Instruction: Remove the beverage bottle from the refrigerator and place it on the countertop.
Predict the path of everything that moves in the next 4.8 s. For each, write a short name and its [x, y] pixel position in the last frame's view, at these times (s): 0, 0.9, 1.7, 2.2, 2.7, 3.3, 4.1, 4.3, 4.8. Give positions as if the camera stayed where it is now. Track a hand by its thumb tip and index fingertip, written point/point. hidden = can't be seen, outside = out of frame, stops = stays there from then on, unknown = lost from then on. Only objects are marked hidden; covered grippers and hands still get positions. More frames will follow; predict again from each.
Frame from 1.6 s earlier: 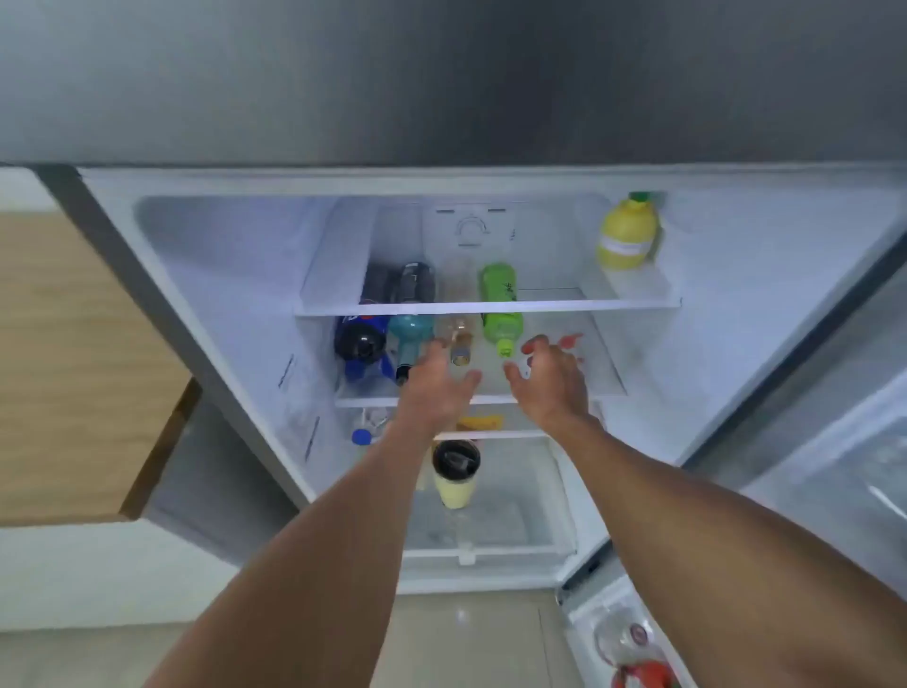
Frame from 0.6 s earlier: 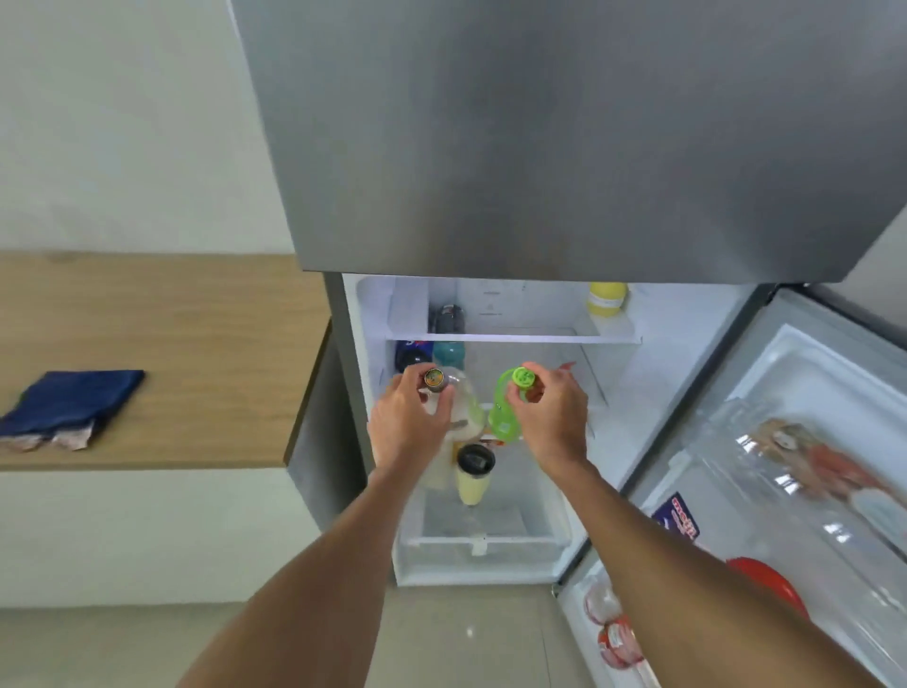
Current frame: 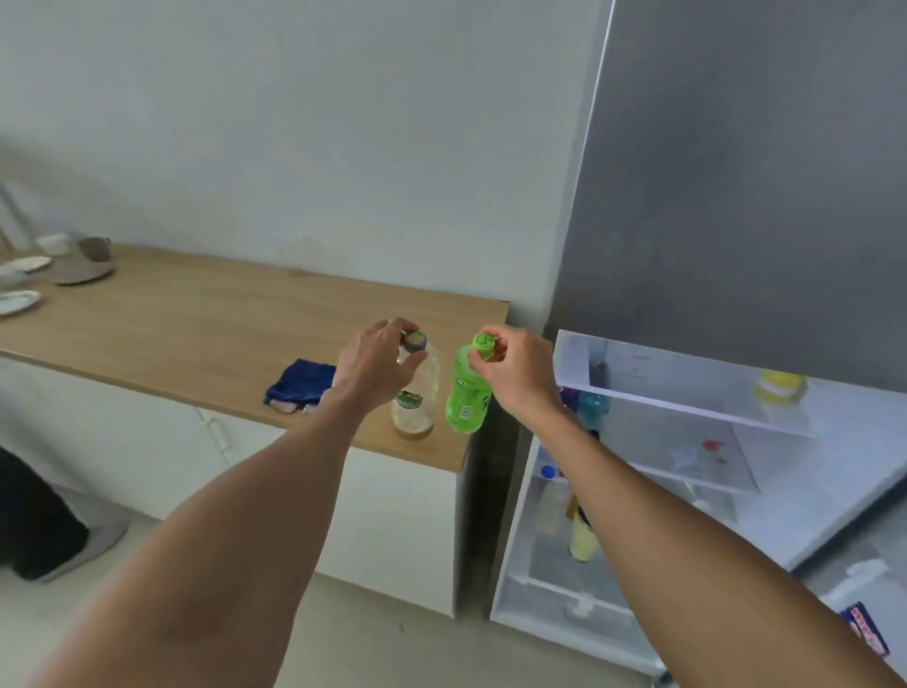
clear plastic bottle with gray cap: [415, 389] [392, 321] stops
green tea bottle: [471, 387] [432, 349] stops
Pepsi bottle with blue cap: [570, 397] [570, 397] [570, 397] [567, 404] [592, 429] [419, 481] [377, 365] stops
blue syrup bottle with black label: [592, 397] [592, 397] [592, 397] [601, 400] [633, 440] [509, 483] [421, 383] stops
left hand: [424, 352]/[415, 334] [395, 323]/[383, 293] [582, 424]/[565, 426] [572, 422]/[558, 426] [592, 424]/[577, 416] [438, 413]/[426, 407] [381, 311]/[370, 303] [385, 309]/[373, 299] [309, 344]/[297, 319]
right hand: [467, 352]/[477, 338] [432, 340]/[446, 330] [617, 436]/[621, 434] [598, 433]/[611, 431] [648, 430]/[659, 421] [520, 406]/[535, 419] [403, 318]/[419, 320] [403, 314]/[418, 312] [353, 346]/[356, 339]

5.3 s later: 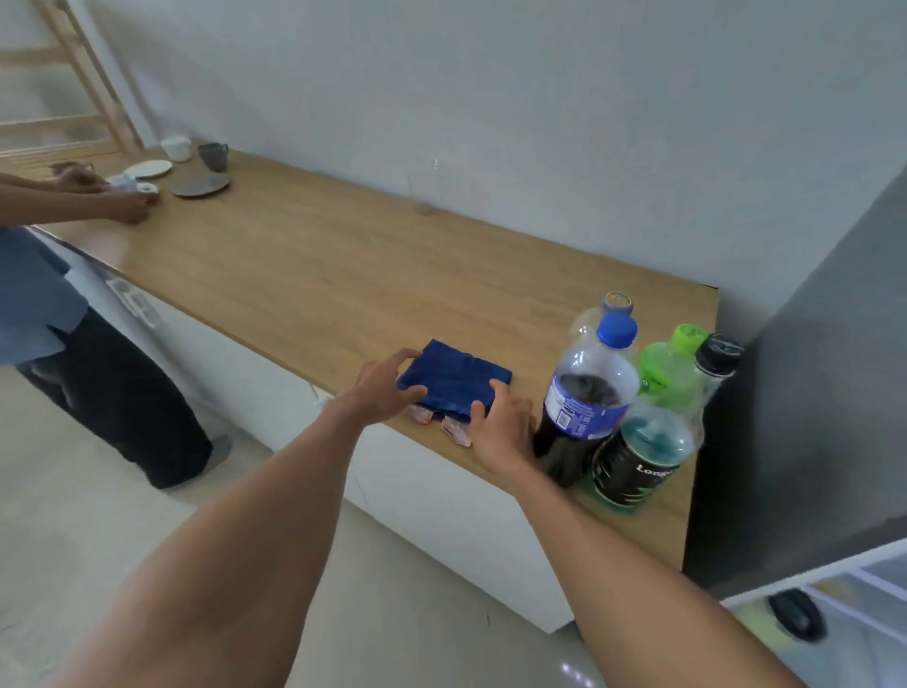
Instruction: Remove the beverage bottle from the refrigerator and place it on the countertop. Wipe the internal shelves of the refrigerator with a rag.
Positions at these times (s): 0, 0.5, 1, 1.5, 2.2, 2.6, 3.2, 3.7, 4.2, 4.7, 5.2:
dark blue rag: [453, 383] [442, 391] [479, 522] outside outside outside outside outside outside outside outside
left hand: [425, 390]/[418, 354] [414, 389]/[422, 368] [437, 505]/[451, 470] outside [889, 522]/[851, 499] [896, 541]/[860, 494] [895, 540]/[858, 498] [883, 529]/[873, 490] [878, 527]/[871, 490] [854, 506]/[844, 469] [842, 499]/[840, 468]
right hand: [478, 401]/[495, 382] [461, 391]/[469, 375] [527, 553]/[525, 503] outside outside outside outside outside outside outside outside

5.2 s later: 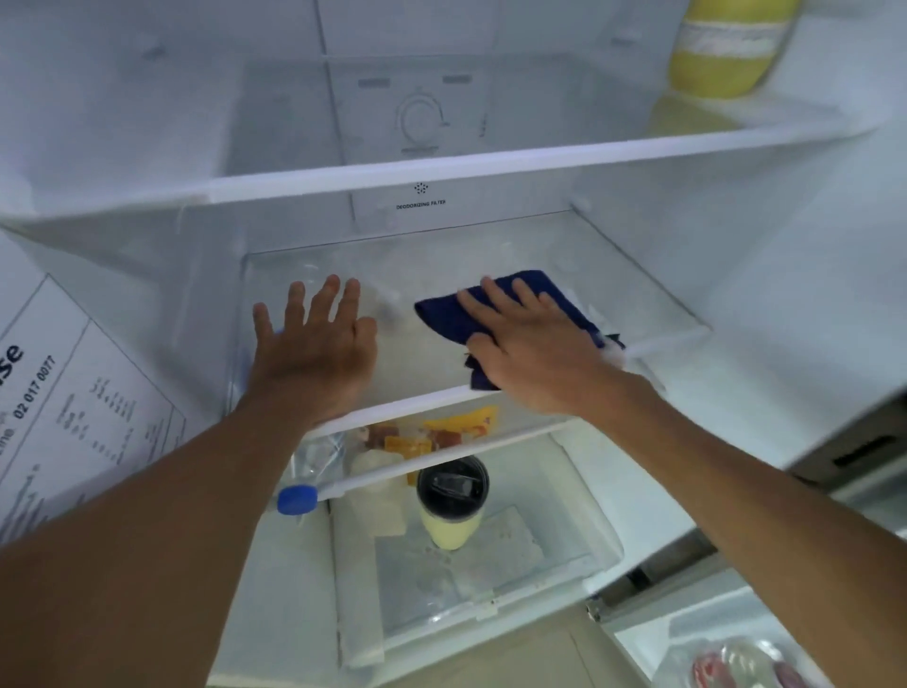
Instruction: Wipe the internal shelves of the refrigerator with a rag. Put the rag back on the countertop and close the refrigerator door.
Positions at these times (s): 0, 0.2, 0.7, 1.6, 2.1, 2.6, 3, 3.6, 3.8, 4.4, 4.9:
dark blue rag: [510, 322] [563, 246] [539, 233] [594, 279] [586, 263] [453, 320] [468, 305] hidden hidden hidden hidden
left hand: [356, 316]/[348, 277] [364, 319]/[355, 281] [362, 319]/[353, 280] [371, 316]/[355, 277] [363, 317]/[352, 275] [387, 300]/[369, 313] [448, 298]/[412, 289] unknown
right hand: [480, 340]/[474, 317] [519, 260]/[540, 250] [491, 236]/[512, 234] [555, 275]/[571, 256] [544, 271]/[564, 264] [497, 271]/[519, 275] [502, 267]/[517, 244] unknown

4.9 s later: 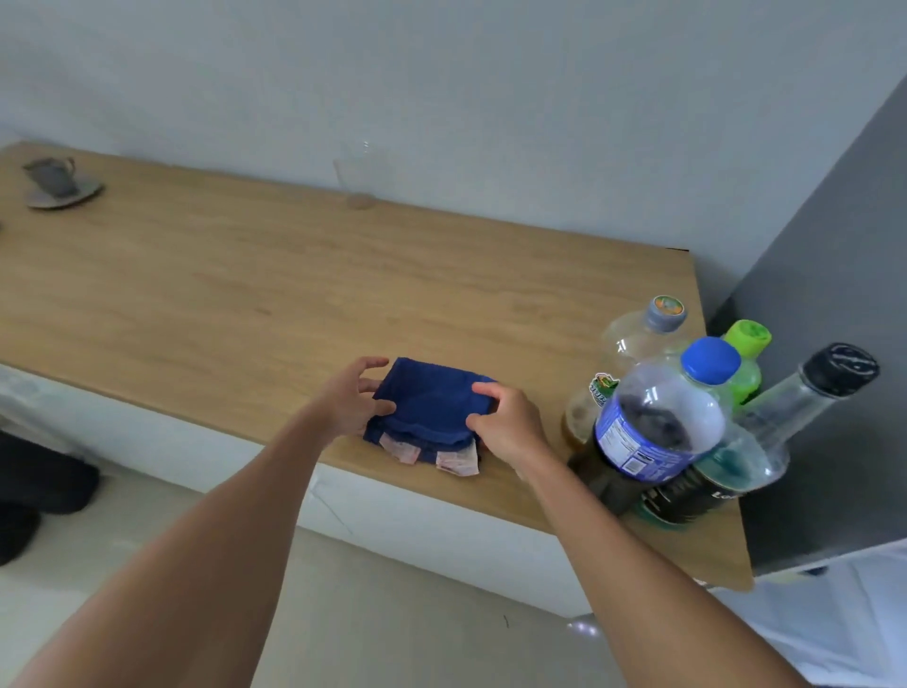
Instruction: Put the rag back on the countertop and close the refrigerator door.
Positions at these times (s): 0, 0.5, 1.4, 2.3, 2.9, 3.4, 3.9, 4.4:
lower refrigerator door: outside outside outside outside outside outside [904, 627] [884, 592]
left hand: [390, 408]/[387, 364] [394, 457]/[365, 400] unknown
right hand: [474, 422]/[474, 385] [459, 464]/[481, 411] unknown

